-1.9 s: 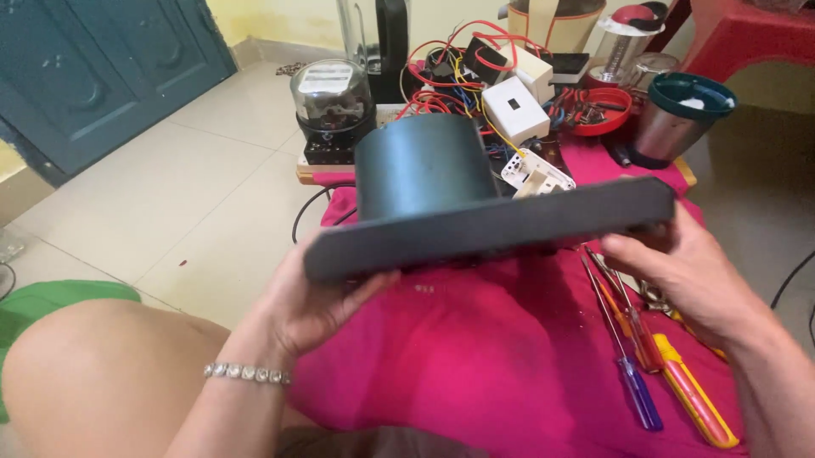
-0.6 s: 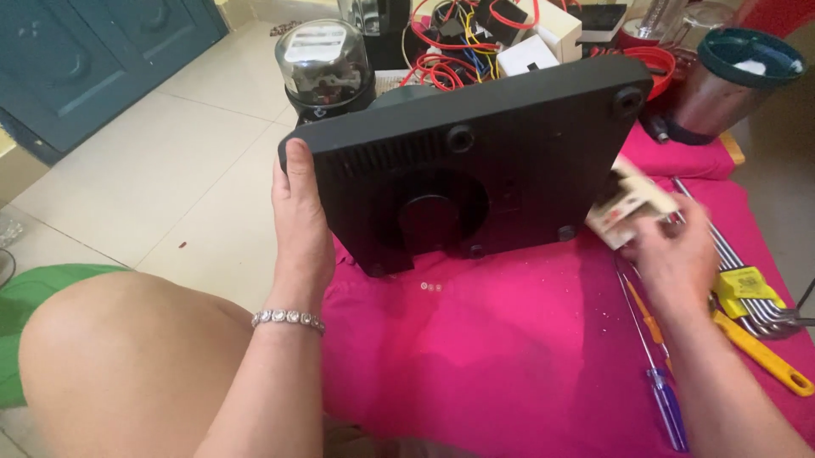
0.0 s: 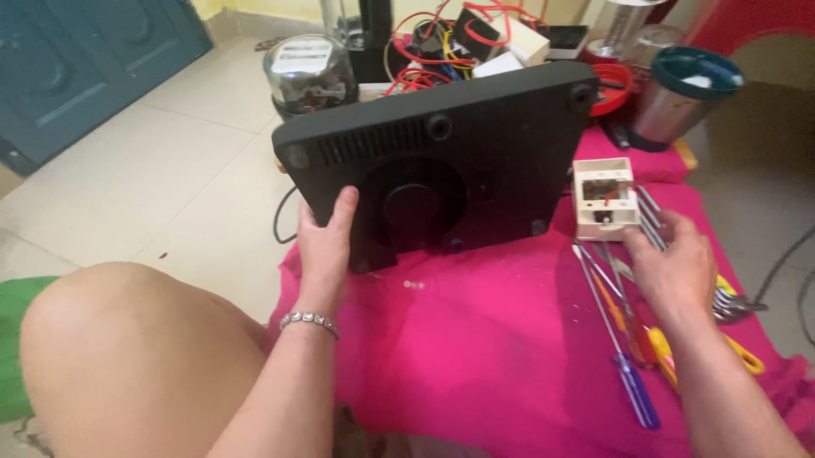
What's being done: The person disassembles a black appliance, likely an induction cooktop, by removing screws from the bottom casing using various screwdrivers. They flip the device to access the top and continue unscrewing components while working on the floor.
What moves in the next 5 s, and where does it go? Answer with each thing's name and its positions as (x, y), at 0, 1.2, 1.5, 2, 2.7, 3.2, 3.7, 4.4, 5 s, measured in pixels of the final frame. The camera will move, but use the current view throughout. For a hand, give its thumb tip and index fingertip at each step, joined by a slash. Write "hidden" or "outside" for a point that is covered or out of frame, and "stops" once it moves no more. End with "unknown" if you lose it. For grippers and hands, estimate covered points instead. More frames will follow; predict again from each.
black appliance: (436, 168) (438, 163) (448, 162) (457, 161) (450, 149) (446, 140) (444, 140) (454, 143) (453, 135)
cream electrical socket box: (605, 198) (629, 200) stops
red-handled screwdriver: (632, 324) (674, 308) (672, 294) (590, 286) (584, 299) (580, 301) (571, 293) (569, 231) (565, 216)
left hand: (350, 193)/(333, 188) (400, 216)/(306, 184) (413, 199)/(325, 152) (440, 184)/(395, 69) (435, 170)/(378, 58) (436, 157)/(374, 46) (437, 154)/(376, 41) (438, 161)/(385, 45) (442, 145)/(383, 32)
right hand: (633, 236)/(664, 219) (690, 340)/(692, 328) (687, 326)/(671, 316) (614, 320)/(593, 301) (602, 329)/(584, 314) (599, 329)/(580, 310) (589, 319)/(570, 306) (590, 252)/(564, 248) (578, 228)/(558, 222)

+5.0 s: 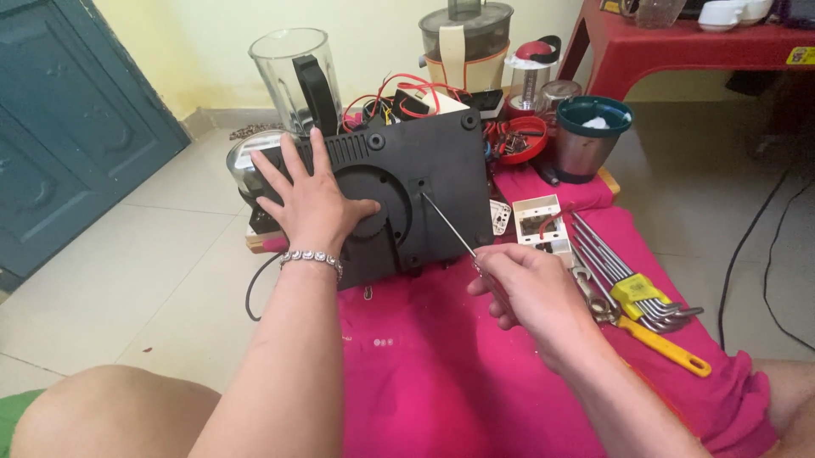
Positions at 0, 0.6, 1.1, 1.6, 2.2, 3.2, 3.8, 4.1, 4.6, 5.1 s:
red-handled screwdriver: (472, 254) (429, 230) (434, 215) (414, 212) (420, 217) (418, 207) (407, 207) (412, 206) (414, 209) (463, 265)
left hand: (374, 210)/(311, 131) (374, 212)/(314, 132) (378, 227)/(320, 143) (380, 231)/(324, 148) (376, 228)/(327, 155) (377, 228)/(330, 157) (377, 229)/(330, 158) (374, 230)/(330, 160) (377, 229)/(331, 156) (371, 203)/(282, 153)
right hand: (481, 262)/(471, 260) (437, 233)/(433, 235) (434, 200)/(429, 212) (416, 209)/(421, 220) (419, 210)/(415, 219) (426, 212)/(422, 209) (416, 209)/(419, 201) (420, 208)/(425, 200) (425, 218)/(416, 210) (475, 285)/(463, 260)

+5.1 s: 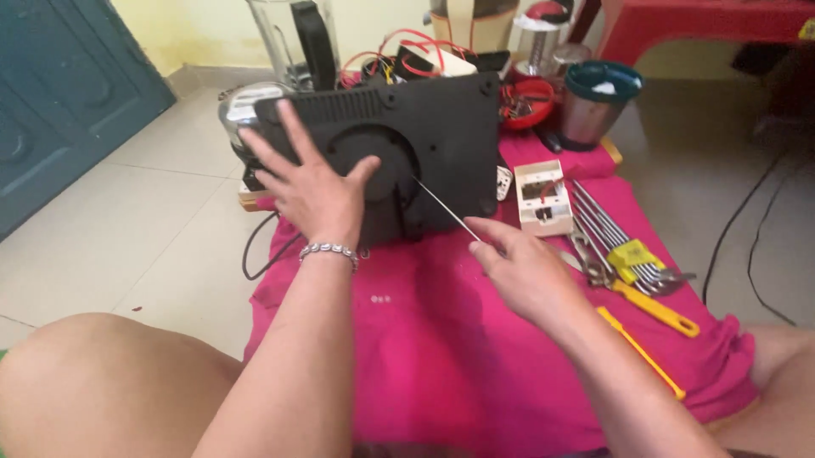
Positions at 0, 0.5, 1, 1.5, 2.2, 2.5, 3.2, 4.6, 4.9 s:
red-handled screwdriver: (469, 230) (457, 248) (455, 252) (459, 253) (462, 232) (458, 221) (447, 182) (558, 306) (522, 344)
left hand: (374, 164)/(281, 104) (361, 160)/(265, 126) stops
right hand: (480, 251)/(468, 226) (469, 273)/(456, 247) (467, 277)/(454, 252) (470, 275)/(455, 250) (469, 253)/(461, 233) (464, 238)/(455, 217) (445, 192)/(447, 174) (585, 359)/(575, 331) (619, 352)/(639, 347)

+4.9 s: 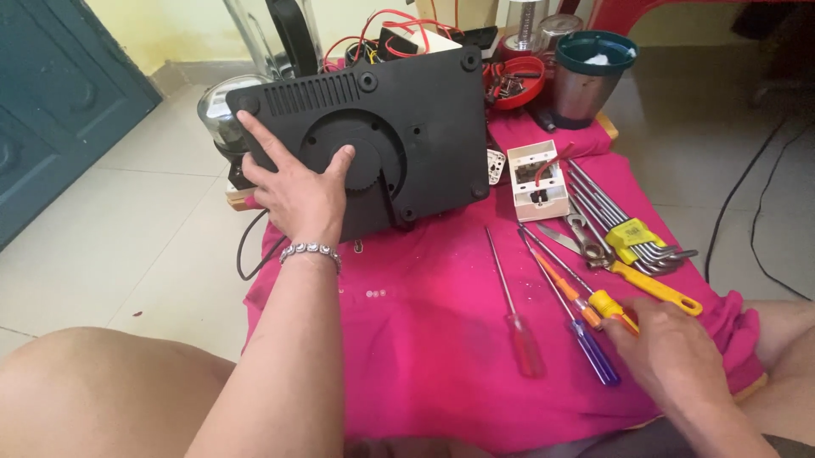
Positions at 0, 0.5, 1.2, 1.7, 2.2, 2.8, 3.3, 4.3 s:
black appliance: (368, 144) (370, 147) (369, 160) (370, 169) (371, 172) (377, 173) (378, 172) (369, 175)
large yellow and orange screwdriver: (614, 312) (537, 264) (421, 245) (384, 203) (378, 186) (351, 192) (361, 197) (340, 161)
left hand: (345, 154)/(238, 118) (351, 158)/(243, 122) (355, 174)/(242, 146) (363, 184)/(249, 155) (351, 192)/(226, 188) (336, 191)/(276, 186) (334, 193)/(277, 184) (344, 206)/(276, 202)
right hand: (612, 323)/(632, 317) (529, 255)/(508, 244) (458, 216)/(466, 216) (448, 162)/(443, 187) (425, 168)/(437, 180) (437, 159)/(430, 182) (424, 186)/(440, 174) (440, 182)/(445, 160)

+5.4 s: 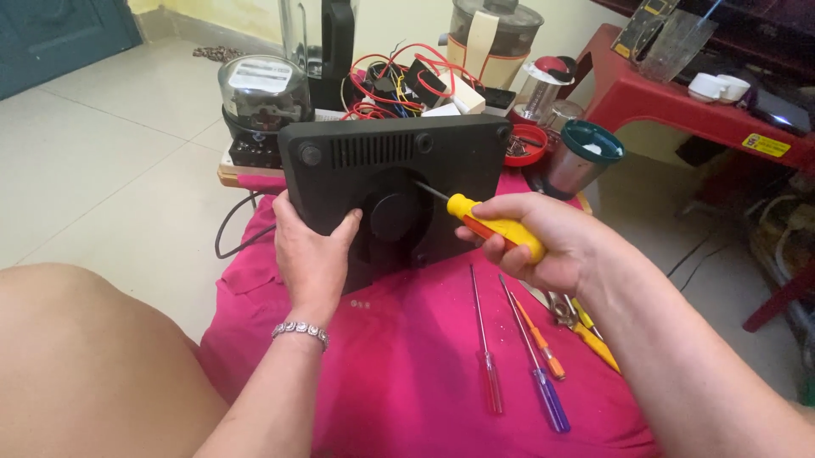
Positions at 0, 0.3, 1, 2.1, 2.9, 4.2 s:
large yellow and orange screwdriver: (488, 224) (475, 217) (467, 208) (479, 217) (478, 213) (476, 209)
left hand: (360, 217)/(300, 195) (357, 215)/(301, 191) (355, 212)/(297, 189) (456, 182)/(460, 200) (445, 188)/(457, 187) (442, 193)/(449, 185)
right hand: (473, 208)/(470, 217) (467, 229)/(474, 201) (457, 216)/(477, 203) (478, 216)/(497, 243) (481, 239)/(476, 197) (475, 217)/(489, 195)

